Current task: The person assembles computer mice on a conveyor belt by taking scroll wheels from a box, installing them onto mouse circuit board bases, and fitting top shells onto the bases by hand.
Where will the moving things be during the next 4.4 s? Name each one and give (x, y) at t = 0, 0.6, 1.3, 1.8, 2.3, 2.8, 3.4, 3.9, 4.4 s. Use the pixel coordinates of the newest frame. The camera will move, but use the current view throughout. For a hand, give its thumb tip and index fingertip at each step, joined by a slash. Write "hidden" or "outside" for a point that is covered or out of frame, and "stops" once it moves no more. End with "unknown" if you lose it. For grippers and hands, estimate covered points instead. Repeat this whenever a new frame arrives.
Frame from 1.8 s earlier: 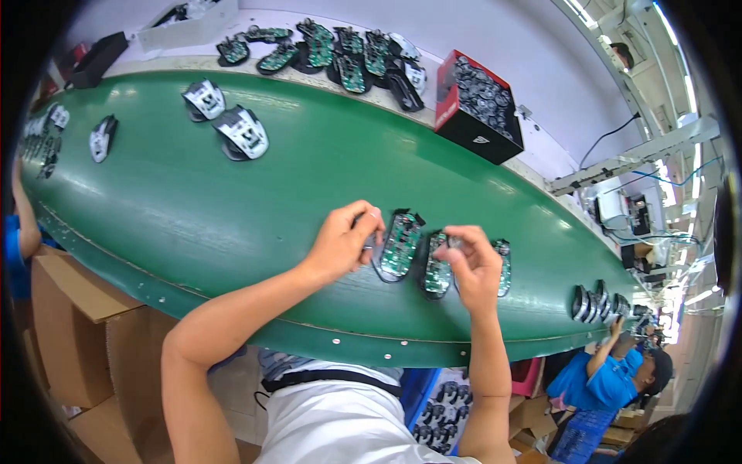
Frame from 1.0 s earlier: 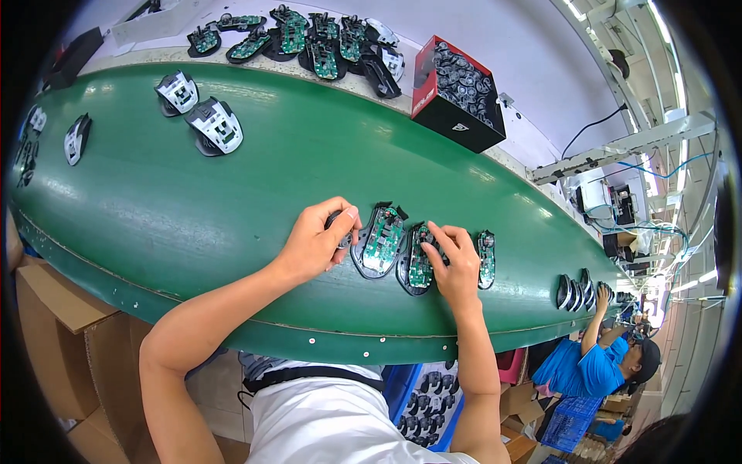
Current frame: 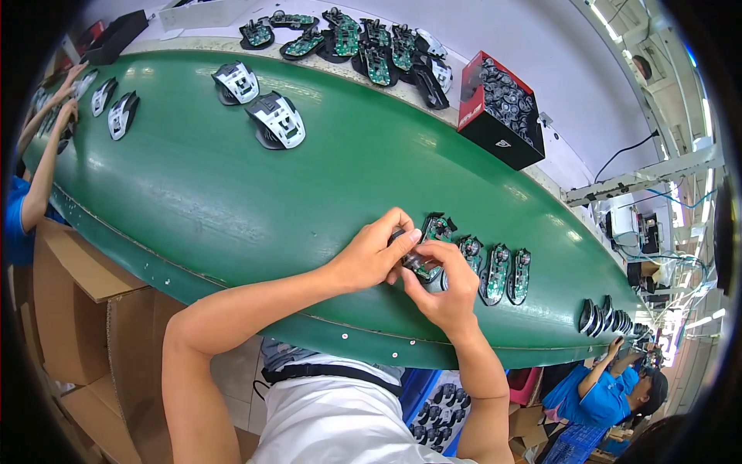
black and silver mouse top shell: (277, 121) (277, 121) (277, 121) (277, 121) (277, 121) (308, 177) (386, 226) (381, 225) (369, 222)
black and silver mouse top shell: (235, 84) (235, 84) (235, 84) (235, 84) (267, 93) (282, 149) stops
black and silver mouse top shell: (123, 115) (123, 115) (123, 115) (123, 115) (123, 115) (123, 115) (123, 115) (123, 115) (140, 126)
black and silver mouse top shell: (103, 96) (103, 96) (103, 96) (103, 96) (103, 96) (103, 96) (103, 96) (112, 98) (120, 99)
bunch of black scroll wheels: (400, 241) (387, 228) (369, 224) hidden hidden hidden hidden hidden hidden
black scroll wheel: (412, 253) (446, 228) (480, 238) stops
left hand: (416, 233)/(408, 238) (406, 221)/(399, 229) (381, 178)/(389, 195) (503, 64)/(487, 56) (287, 85)/(275, 65) (237, 84)/(223, 63) (155, 89)/(136, 67) (156, 87)/(140, 72) (150, 96)/(136, 87)
right hand: (407, 268)/(422, 247) (452, 240)/(458, 222) (374, 271)/(397, 224) (404, 246)/(419, 222) (390, 259)/(394, 239) (318, 191)/(325, 140) (347, 236)/(367, 200) (347, 241)/(358, 204) (341, 237)/(350, 200)

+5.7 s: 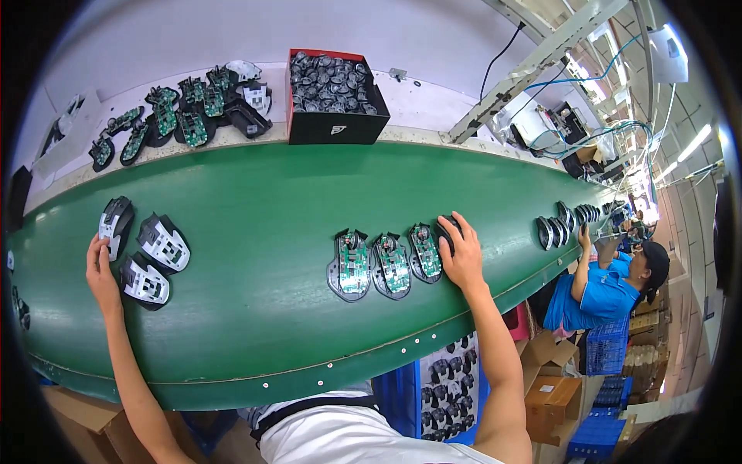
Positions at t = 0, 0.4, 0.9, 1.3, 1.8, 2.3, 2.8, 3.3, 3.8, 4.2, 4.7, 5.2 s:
black and silver mouse top shell: (449, 234) (454, 239) (477, 234) stops
black and silver mouse top shell: (163, 244) (163, 244) (163, 244) (179, 224) (460, 236) (438, 245) (442, 241) (455, 246) stops
black and silver mouse top shell: (145, 282) (145, 282) (145, 282) (145, 282) (145, 282) (145, 282) (145, 282) (173, 292) (361, 266) (422, 249) (425, 251) (427, 257)
black and silver mouse top shell: (115, 226) (131, 222) stops
left hand: (100, 247)/(105, 241) (105, 243)/(110, 237) (139, 240)/(136, 233) (145, 242)/(144, 237) (131, 250)/(133, 243) (131, 257)/(134, 250) (138, 256)/(140, 247) (149, 250)/(157, 246) (142, 254)/(148, 255) (149, 258)/(155, 259) (148, 263)/(155, 264) (141, 257)/(144, 252)
right hand: (443, 240)/(443, 219) (454, 231)/(450, 215) (423, 227)/(424, 210) (178, 241)/(169, 209) (445, 236)/(450, 211) (434, 246)/(436, 225) (444, 242)/(441, 222) (215, 307)/(198, 255) (359, 266)/(358, 230) (418, 248)/(421, 226) (422, 247)/(421, 228) (435, 249)/(436, 230)

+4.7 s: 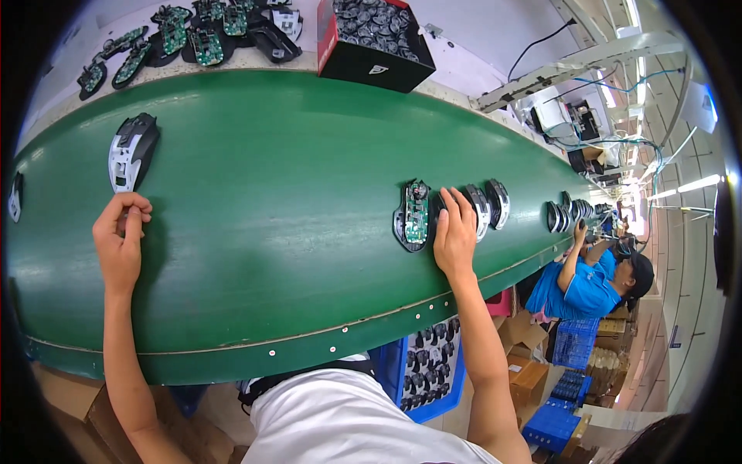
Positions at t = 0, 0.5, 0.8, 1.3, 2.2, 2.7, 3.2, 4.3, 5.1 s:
black and silver mouse top shell: (449, 216) (451, 223) (475, 226) stops
black and silver mouse top shell: (132, 152) (132, 152) (132, 152) (199, 176) (437, 208) (398, 231) (397, 233) (397, 233) (409, 215)
mouse base with green circuit board: (413, 215) (413, 215) (413, 215) (413, 215) (428, 219) (391, 240) (393, 246) (393, 246) (404, 228)
left hand: (134, 202)/(142, 203) (126, 194)/(131, 188) (117, 172)/(103, 135) (167, 201)/(175, 170) (179, 216)/(185, 209) (184, 222)/(190, 218) (186, 228)/(193, 225) (175, 213)/(180, 209) (174, 208)/(178, 206)
right hand: (445, 212)/(446, 192) (459, 216)/(463, 197) (264, 246)/(259, 213) (189, 201)/(197, 152) (431, 208)/(447, 184) (393, 240)/(405, 205) (396, 219)/(407, 181) (429, 195)/(414, 176) (400, 222)/(416, 195)

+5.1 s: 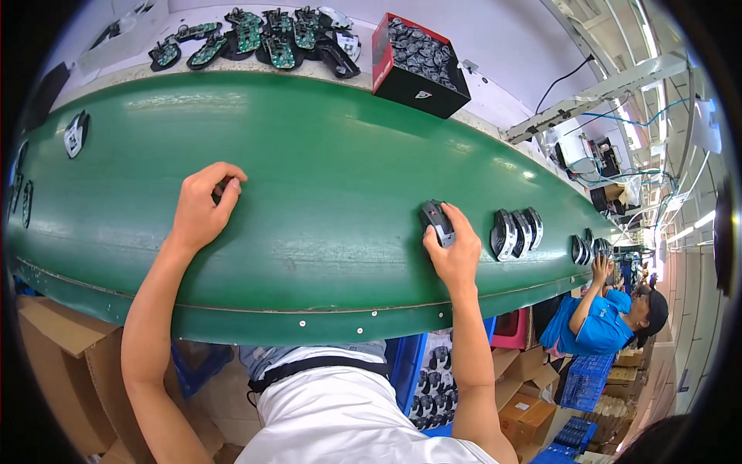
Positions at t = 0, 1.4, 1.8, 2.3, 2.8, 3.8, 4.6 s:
black and silver mouse top shell: (438, 225) (469, 232) stops
mouse base with green circuit board: (434, 235) (463, 241) stops
left hand: (234, 180)/(238, 179) (232, 188)/(237, 188) (235, 189)/(240, 188) (234, 189)/(237, 190) (236, 189)/(240, 191) (239, 192)/(244, 193) (260, 171)/(259, 169)
right hand: (431, 228)/(446, 205) (503, 231)/(513, 221) (505, 228)/(515, 222) (531, 232)/(536, 227) (520, 232)/(531, 223) (531, 225)/(539, 219) (413, 217)/(415, 179)

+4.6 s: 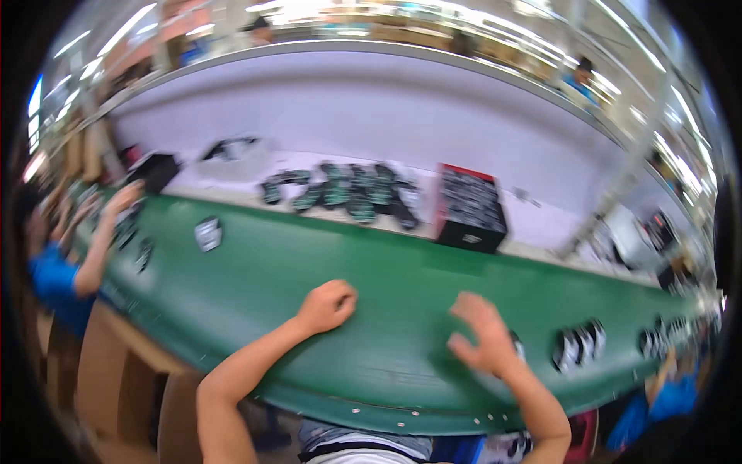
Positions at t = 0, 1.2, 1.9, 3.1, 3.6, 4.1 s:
left hand: (350, 299)/(350, 297) (364, 282)/(357, 279) (401, 339)/(402, 363) (400, 357)/(390, 395) (395, 357)/(388, 393) (393, 356)/(383, 391)
right hand: (466, 341)/(467, 311) (418, 353)/(410, 336) (400, 369)/(399, 365) (397, 375)/(404, 367) (395, 373)/(400, 367) (392, 373)/(397, 366)

